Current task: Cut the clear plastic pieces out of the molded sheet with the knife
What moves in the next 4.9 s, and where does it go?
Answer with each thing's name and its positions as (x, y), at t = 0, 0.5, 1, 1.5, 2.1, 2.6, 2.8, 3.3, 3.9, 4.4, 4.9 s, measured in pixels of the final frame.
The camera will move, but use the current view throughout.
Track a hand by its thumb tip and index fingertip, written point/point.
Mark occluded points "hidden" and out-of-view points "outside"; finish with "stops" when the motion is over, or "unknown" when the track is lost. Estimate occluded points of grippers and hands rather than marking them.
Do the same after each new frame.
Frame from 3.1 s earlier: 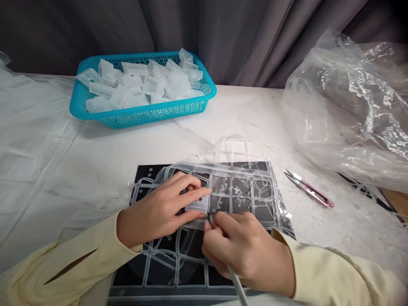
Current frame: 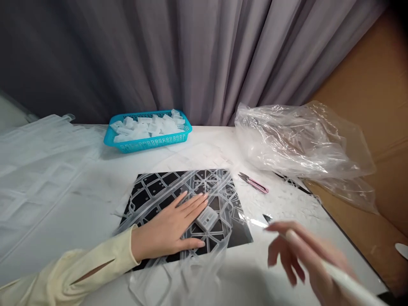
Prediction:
craft knife with long white wrapped handle: (322, 266) (248, 197) (247, 200) (247, 204) (245, 206) (244, 207) (244, 208) (244, 208) (248, 198) (246, 203) (247, 215)
left hand: (201, 248)/(211, 206) (206, 213)/(212, 203) (213, 218)/(216, 215) (218, 211)/(207, 214) (214, 217)/(202, 216) (216, 216)/(203, 217) (217, 215)/(204, 216) (216, 218)/(203, 220) (214, 218)/(204, 222) (206, 221)/(210, 203) (200, 227)/(204, 212)
right hand: (281, 234)/(261, 242) (224, 195)/(230, 207) (224, 195)/(235, 209) (221, 200)/(234, 215) (224, 204)/(238, 213) (226, 207)/(238, 215) (227, 208)/(242, 213) (228, 209)/(243, 212) (226, 199)/(241, 209) (222, 204)/(230, 210) (217, 209)/(218, 215)

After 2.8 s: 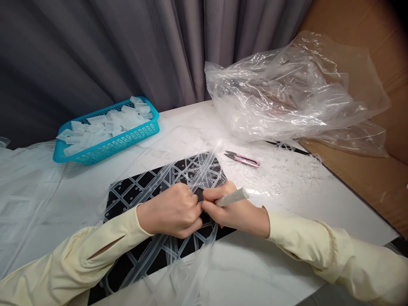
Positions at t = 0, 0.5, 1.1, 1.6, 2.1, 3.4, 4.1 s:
craft knife with long white wrapped handle: (228, 199) (227, 199) (230, 186) (229, 193) (231, 207) (213, 226) (213, 226)
left hand: (200, 212)/(187, 216) (200, 216)/(184, 223) (196, 218)/(186, 224) (188, 223)/(190, 202) (185, 229)/(189, 211) (187, 237)/(192, 201) (187, 235)/(192, 200)
right hand: (209, 203)/(225, 207) (211, 204)/(225, 205) (206, 194)/(223, 202) (200, 202)/(212, 206) (199, 207)/(200, 213) (198, 215)/(202, 231) (205, 222)/(212, 237)

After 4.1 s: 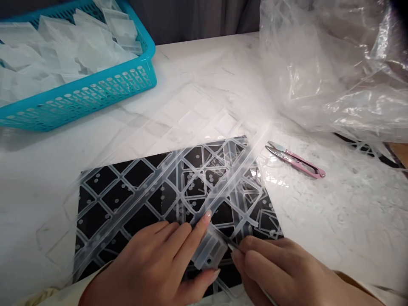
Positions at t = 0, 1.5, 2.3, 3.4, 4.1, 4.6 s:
craft knife with long white wrapped handle: (256, 281) (310, 290) (278, 281) (329, 251) (302, 247) (301, 255)
small clear plastic piece with hole: (210, 250) (207, 253) (205, 242) (213, 239) (215, 245) (216, 246)
left hand: (203, 262)/(212, 217) (198, 276)/(219, 259) (190, 296)/(223, 276) (218, 256)/(222, 223) (218, 281)/(231, 234) (218, 264)/(234, 239)
right hand: (242, 270)/(255, 300) (245, 252)/(267, 278) (232, 259)/(238, 277) (251, 240)/(270, 253) (245, 250)/(272, 264) (247, 255)/(274, 279)

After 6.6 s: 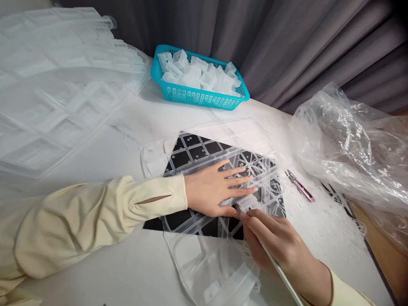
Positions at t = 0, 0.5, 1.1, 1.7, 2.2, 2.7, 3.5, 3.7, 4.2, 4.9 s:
craft knife with long white wrapped handle: (270, 258) (272, 266) (284, 257) (288, 260) (294, 268) (350, 206) (263, 169) (264, 169) (269, 171) (279, 170)
left hand: (242, 216)/(258, 190) (241, 218)/(255, 191) (240, 219)/(255, 192) (240, 218)/(255, 191) (240, 218)/(254, 190) (247, 238)/(257, 214) (260, 251)/(264, 219) (260, 248)/(266, 219) (259, 248)/(264, 215) (261, 244)/(265, 216)
right hand: (253, 230)/(257, 252) (252, 232)/(255, 254) (259, 232)/(263, 253) (265, 234)/(272, 258) (268, 239)/(278, 267) (305, 202)/(305, 199) (245, 191)/(247, 193) (245, 191)/(246, 194) (249, 190)/(249, 194) (256, 187)/(256, 194)

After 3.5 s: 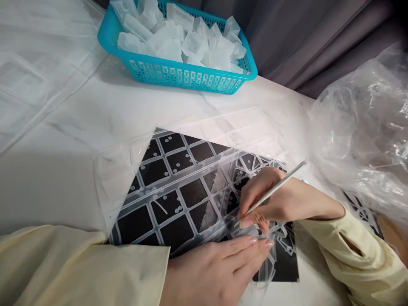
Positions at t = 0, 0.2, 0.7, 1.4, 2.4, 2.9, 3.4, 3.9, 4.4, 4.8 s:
craft knife with long white wrapped handle: (270, 193) (272, 194) (280, 197) (296, 200) (310, 203) (316, 198) (292, 208) (302, 206) (369, 267) (300, 298)
small clear plastic piece with hole: (245, 233) (246, 234) (246, 233) (247, 232) (247, 234) (246, 234) (246, 236) (246, 236) (249, 238) (254, 255)
left hand: outside/(267, 259) outside/(270, 260) outside/(268, 254) outside/(268, 256) outside/(265, 258) outside/(266, 263) outside/(268, 259) outside/(268, 256) (235, 212)/(245, 195) (241, 207)/(245, 176)
right hand: (242, 228)/(245, 226) (242, 230)/(243, 228) (248, 226)/(247, 230) (258, 220)/(258, 234) (263, 216)/(267, 237) (265, 215)/(268, 234) (254, 225)/(248, 239) (257, 219)/(255, 240) (289, 222)/(268, 208) (270, 281)/(275, 294)

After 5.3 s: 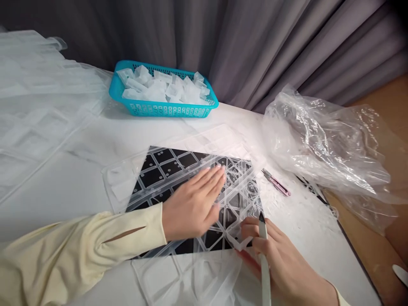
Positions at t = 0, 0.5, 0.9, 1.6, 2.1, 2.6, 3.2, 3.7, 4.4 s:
craft knife with long white wrapped handle: (264, 259) (284, 242) (260, 222) (259, 215) (275, 207) (290, 206) (288, 216) (280, 220) (278, 217)
small clear plastic piece with hole: (241, 239) (251, 218) (229, 198) (229, 202) (229, 223) (230, 220) (233, 218) stops
left hand: (220, 208)/(229, 180) (252, 242)/(254, 209) (238, 214)/(220, 230) (242, 212)/(223, 228) (240, 232)/(244, 203) (228, 239)/(245, 214) (231, 230)/(249, 211) (230, 228)/(251, 211) (230, 230)/(247, 209)
right hand: (248, 248)/(252, 259) (247, 226)/(269, 214) (229, 206)/(245, 199) (226, 199)/(245, 194) (251, 182)/(254, 185) (263, 206)/(265, 220) (253, 217)/(270, 232) (252, 225)/(268, 239) (252, 222)/(267, 237)

